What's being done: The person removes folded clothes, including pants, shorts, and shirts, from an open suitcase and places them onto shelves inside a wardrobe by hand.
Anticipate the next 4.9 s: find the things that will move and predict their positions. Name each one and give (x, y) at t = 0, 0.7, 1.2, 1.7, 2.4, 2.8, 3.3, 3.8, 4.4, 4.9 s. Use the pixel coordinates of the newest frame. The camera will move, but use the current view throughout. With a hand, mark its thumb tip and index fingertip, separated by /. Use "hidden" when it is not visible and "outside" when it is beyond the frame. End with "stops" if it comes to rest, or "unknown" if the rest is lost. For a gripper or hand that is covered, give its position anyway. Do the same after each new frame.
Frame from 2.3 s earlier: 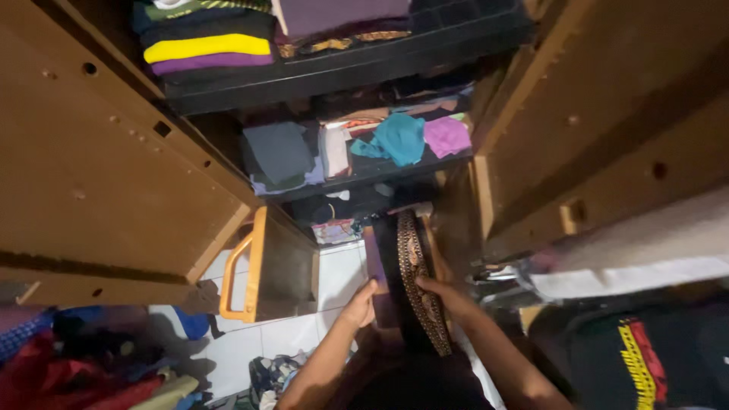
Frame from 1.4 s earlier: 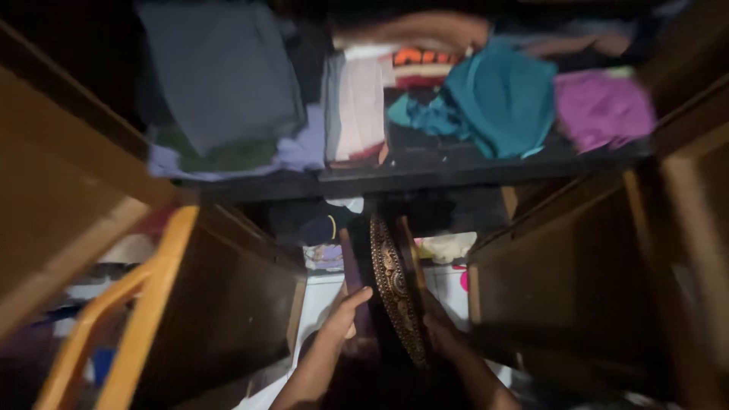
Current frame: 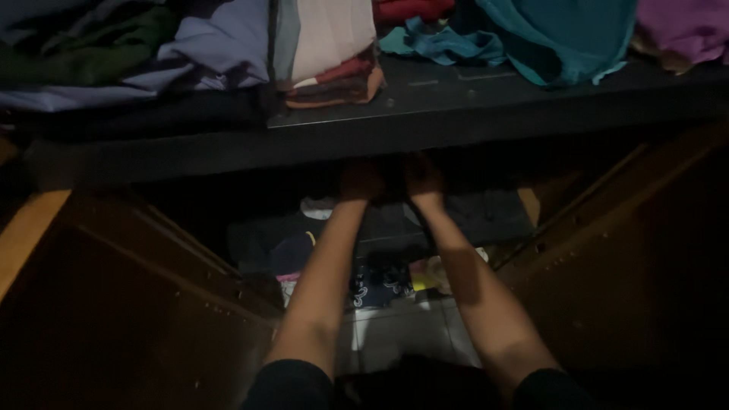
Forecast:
left hand: (385, 172)/(375, 160) (429, 210)/(430, 199) outside unknown
right hand: (404, 166)/(411, 149) (445, 225)/(434, 222) outside unknown

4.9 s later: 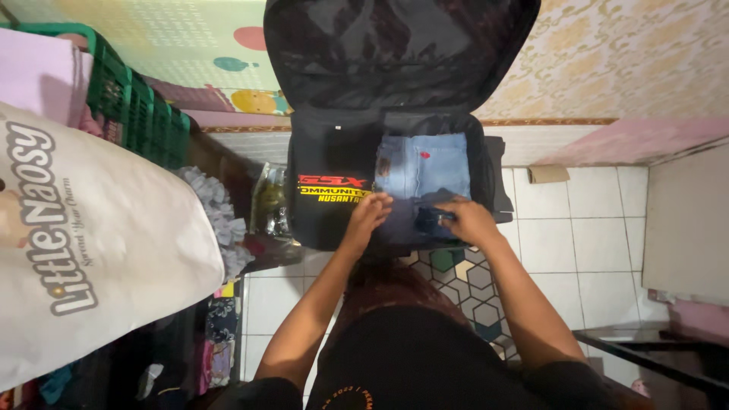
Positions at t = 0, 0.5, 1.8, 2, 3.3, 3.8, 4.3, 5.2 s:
navy underwear with blue-lettered waistband: (434, 223) (387, 218) (367, 217) (348, 227) outside (112, 362) (172, 300) (157, 286)
folded purple-blue underwear: (396, 225) hidden (407, 194) (408, 192) (99, 394) (145, 325) (192, 285) (161, 273)
left hand: (377, 204)/(385, 197) (387, 218)/(389, 203) (353, 216)/(348, 204) (334, 226)/(332, 213) (105, 408)/(97, 397) (134, 355)/(138, 347) (184, 294)/(186, 289) (158, 279)/(152, 279)
right hand: (441, 223)/(434, 205) (398, 208)/(392, 189) (414, 199)/(412, 183) (419, 186)/(416, 174) (113, 392)/(109, 379) (158, 317)/(157, 312) (201, 283)/(197, 275) (166, 271)/(159, 259)

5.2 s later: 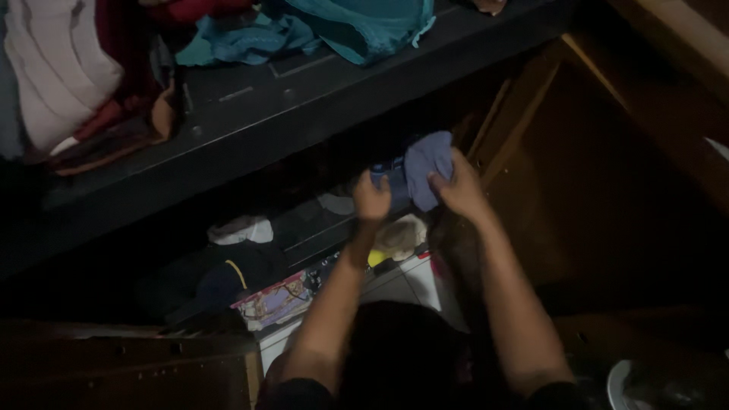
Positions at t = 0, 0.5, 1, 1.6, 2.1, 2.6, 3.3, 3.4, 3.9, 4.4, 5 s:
folded purple-blue underwear: (428, 169) (422, 161) (414, 172) (413, 173) (428, 176) (428, 172) (427, 168) (428, 170) (445, 149) stops
left hand: (387, 175)/(378, 168) (401, 177)/(392, 176) (406, 171)/(400, 160) (384, 177)/(389, 166) (385, 187)/(384, 167) (359, 136)/(355, 129) (403, 146)/(393, 125) (395, 155)/(387, 146) (369, 179)/(384, 187) unknown
right hand: (431, 174)/(441, 148) (427, 157)/(433, 137) (429, 167)/(418, 152) (426, 178)/(428, 150) (400, 174)/(413, 154) (398, 175)/(410, 154) (397, 174)/(408, 149) (396, 174)/(408, 150) (439, 178)/(432, 167) unknown

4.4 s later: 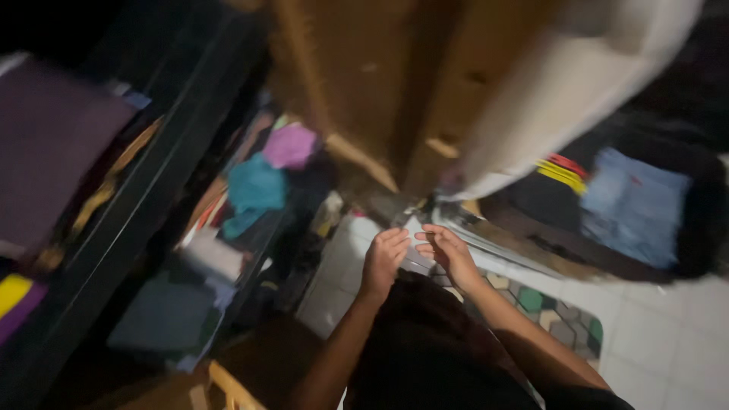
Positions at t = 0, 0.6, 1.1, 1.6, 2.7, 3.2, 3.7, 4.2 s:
folded light blue underwear: hidden (690, 256) (721, 254) (685, 265) (678, 205) (659, 206) (669, 210) (543, 223)
gray underwear: hidden (574, 236) (574, 236) (574, 236) (597, 224) (605, 218) (637, 212) (507, 220)
left hand: (375, 237)/(396, 230) (548, 228)/(558, 227) (643, 227)/(642, 225) (654, 228)/(649, 225) (656, 207)/(638, 191) (635, 204)/(623, 191) (642, 208)/(630, 195) (523, 234)/(538, 217)
right hand: (439, 236)/(426, 228) (640, 253)/(630, 245) (712, 260)/(713, 225) (684, 267)/(676, 247) (665, 219)/(672, 200) (685, 213)/(669, 205) outside/(726, 190) (610, 218)/(589, 203)

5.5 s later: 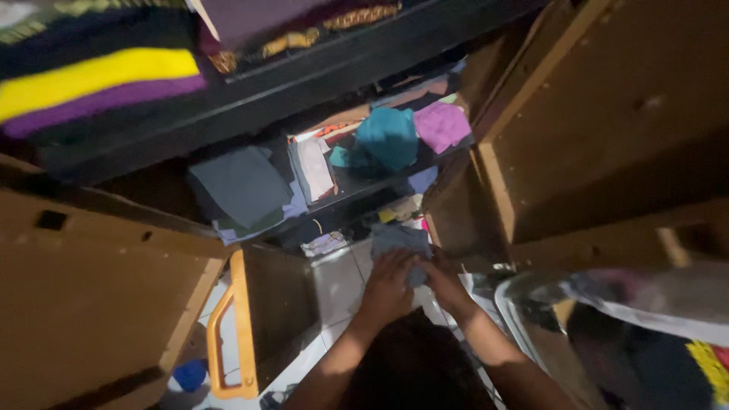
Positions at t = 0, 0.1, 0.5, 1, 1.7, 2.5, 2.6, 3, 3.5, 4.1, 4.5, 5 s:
folded light blue underwear: hidden hidden (392, 227) (392, 187) (391, 192) (423, 180) (423, 180) (423, 180) hidden hidden hidden hidden
gray underwear: (401, 247) (401, 240) (393, 210) hidden hidden hidden hidden hidden hidden hidden hidden hidden
left hand: (405, 284)/(414, 256) (400, 271)/(401, 241) (382, 221)/(377, 211) (383, 182)/(383, 178) (393, 196)/(388, 182) (406, 221)/(401, 212) (416, 231)/(413, 225) (476, 275)/(480, 270) (719, 395)/(716, 388) outside outside outside
right hand: (416, 258)/(422, 245) (419, 245)/(414, 235) (410, 217)/(404, 211) (402, 180)/(405, 176) (392, 192)/(396, 178) (427, 223)/(430, 212) (441, 240)/(442, 226) (590, 331)/(600, 312) outside outside outside outside

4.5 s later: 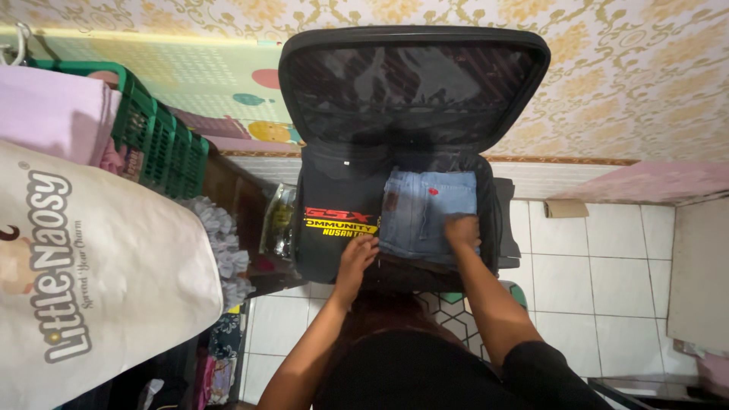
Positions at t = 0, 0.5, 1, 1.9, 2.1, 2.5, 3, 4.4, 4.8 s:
folded light blue jeans: (428, 214) (428, 214) (415, 213) (424, 211) (421, 212) (353, 217) (341, 229) (382, 221) (381, 223)
left hand: (366, 245)/(372, 239) (384, 249)/(386, 241) (391, 248)/(392, 241) (370, 250)/(373, 242) (340, 242)/(349, 233) (296, 233)/(313, 223) (280, 243)/(288, 230) (315, 223)/(309, 216) (343, 229)/(334, 222)
right hand: (446, 215)/(473, 217) (437, 232)/(467, 225) (435, 228)/(449, 238) (441, 223)/(442, 203) (428, 229)/(426, 199) (378, 222)/(370, 200) (356, 234)/(358, 214) (452, 223)/(451, 217) (447, 228)/(446, 218)

